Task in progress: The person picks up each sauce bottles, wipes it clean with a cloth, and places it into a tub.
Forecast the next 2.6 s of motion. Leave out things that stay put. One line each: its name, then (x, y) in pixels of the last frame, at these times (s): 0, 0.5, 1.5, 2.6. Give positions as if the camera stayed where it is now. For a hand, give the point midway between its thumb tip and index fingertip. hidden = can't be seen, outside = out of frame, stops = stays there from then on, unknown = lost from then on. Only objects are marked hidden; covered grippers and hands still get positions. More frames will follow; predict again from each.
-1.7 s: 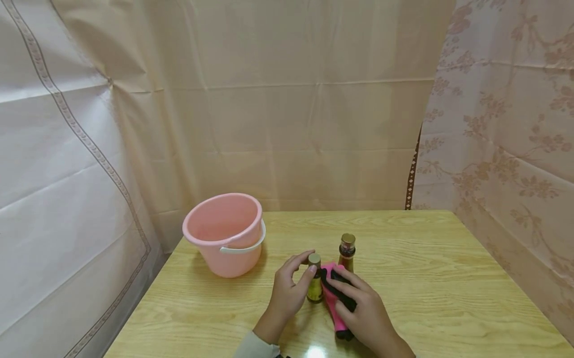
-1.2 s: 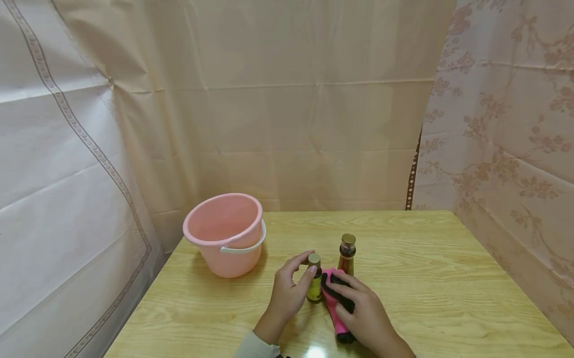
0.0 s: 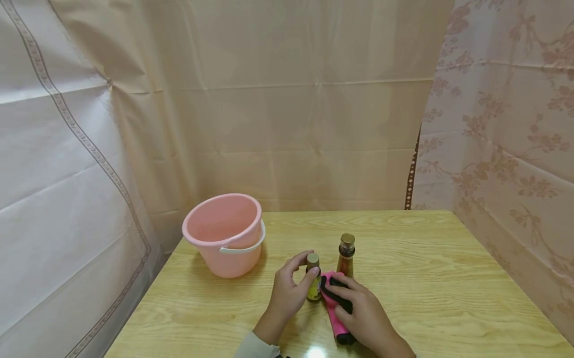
small sauce bottle with yellow label: (313, 280) (313, 280) (308, 269) (269, 219)
left hand: (318, 259) (318, 259) (315, 249) (273, 195)

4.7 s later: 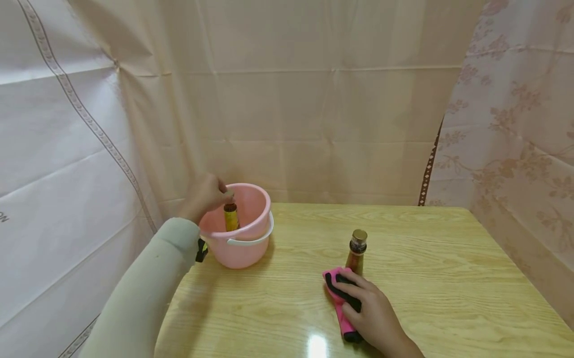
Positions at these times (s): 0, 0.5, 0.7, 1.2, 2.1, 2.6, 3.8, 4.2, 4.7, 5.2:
small sauce bottle with yellow label: (231, 214) (232, 219) (232, 220) (231, 223) (231, 224) (240, 219) (246, 219) stops
pink cloth with black trim: (343, 301) (343, 302) (343, 302) (343, 302) (343, 302) (342, 302) (342, 301) (345, 300) (363, 298) (376, 296)
left hand: (234, 200) (235, 208) (236, 210) (234, 212) (236, 215) (242, 207) (241, 203) (271, 189) (346, 226) (368, 238)
right hand: (339, 293) (339, 293) (339, 294) (339, 294) (339, 294) (338, 294) (338, 294) (342, 291) (360, 286) (376, 282)

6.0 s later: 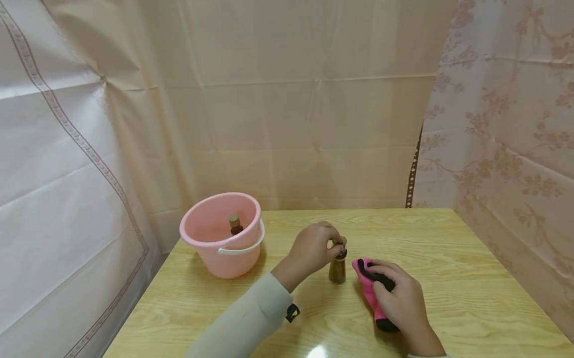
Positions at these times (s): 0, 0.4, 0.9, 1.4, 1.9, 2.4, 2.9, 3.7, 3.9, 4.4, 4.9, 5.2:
tapered brown sauce bottle with gold cap: (338, 264) (326, 269) (330, 282) (328, 282) stops
pink cloth with black trim: (373, 291) (367, 281) (353, 284) (348, 288) (346, 289) (346, 291) (347, 297) (345, 304) (344, 304) (345, 304) (345, 300) (345, 296)
left hand: (343, 246) (333, 254) (336, 266) (333, 267) stops
right hand: (372, 274) (372, 265) (356, 268) (348, 273) (343, 273) (342, 275) (340, 279) (339, 286) (339, 287) (339, 286) (340, 281) (342, 278)

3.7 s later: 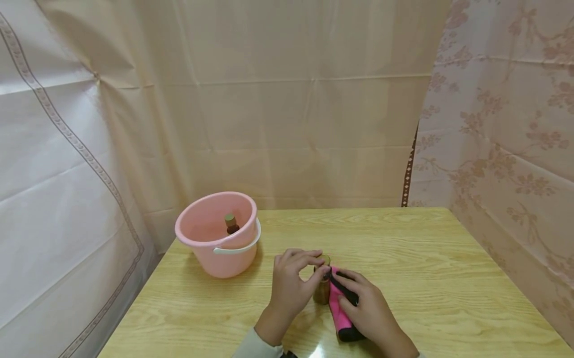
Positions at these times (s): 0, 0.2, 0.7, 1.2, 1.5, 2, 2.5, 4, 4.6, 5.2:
pink cloth with black trim: (342, 302) (341, 303) (342, 303) (342, 299) (341, 295) (342, 289) (341, 289) (340, 301) (340, 295) (340, 285)
right hand: (335, 284) (336, 285) (336, 285) (337, 280) (338, 277) (341, 274) (340, 275) (334, 284) (336, 278) (341, 274)

